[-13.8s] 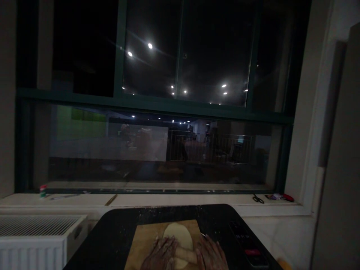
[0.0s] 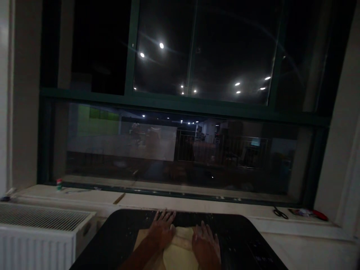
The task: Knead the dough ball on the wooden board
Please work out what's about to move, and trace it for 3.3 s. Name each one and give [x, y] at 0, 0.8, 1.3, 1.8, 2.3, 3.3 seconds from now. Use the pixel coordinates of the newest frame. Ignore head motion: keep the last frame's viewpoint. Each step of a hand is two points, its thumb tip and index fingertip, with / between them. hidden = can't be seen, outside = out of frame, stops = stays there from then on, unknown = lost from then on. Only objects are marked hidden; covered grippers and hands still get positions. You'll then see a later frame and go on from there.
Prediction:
wooden rolling pin: [181, 242] outside [181, 249] [181, 249] [176, 269] [179, 233]
flattened pale dough: [181, 251] [181, 257] [180, 250] [181, 252] [180, 259] [180, 241]
left hand: [172, 225]/[176, 213] outside/[165, 261] [172, 227]/[177, 218] [173, 228]/[176, 214] [161, 267]/[169, 249] [165, 219]/[172, 210]

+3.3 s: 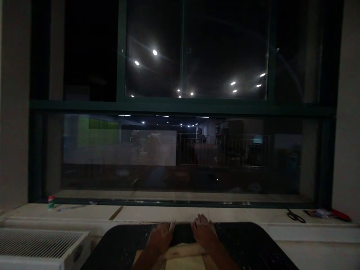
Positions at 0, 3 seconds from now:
wooden rolling pin: [183, 251] outside
left hand: [165, 234]/[174, 223] outside/[183, 269]

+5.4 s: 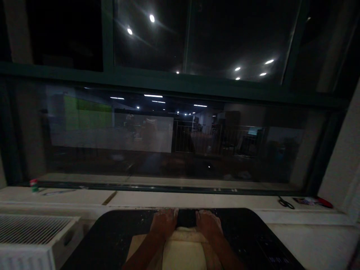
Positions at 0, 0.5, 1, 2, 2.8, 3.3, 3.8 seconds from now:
wooden rolling pin: [185, 236] [187, 266] outside [187, 230] [188, 233] [189, 265] outside
flattened pale dough: [184, 253] outside [185, 268] [186, 236] [186, 244] [187, 265] [189, 269]
left hand: [174, 214]/[176, 211] [170, 261]/[175, 240] outside [169, 216]/[179, 206] [174, 216]/[177, 207] [169, 269]/[177, 249] outside/[177, 264]
right hand: [199, 212]/[200, 216] [210, 269]/[204, 249] outside unknown

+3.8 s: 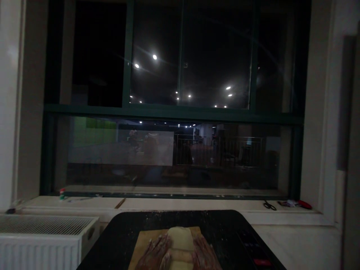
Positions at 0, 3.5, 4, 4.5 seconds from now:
wooden rolling pin: [182, 256] [179, 250] [180, 230] [182, 235]
flattened pale dough: [181, 248] [180, 238] [180, 233] [181, 241]
left hand: [165, 256]/[172, 242] [169, 245]/[172, 233] [167, 217]/[173, 210] [169, 221]/[171, 212]

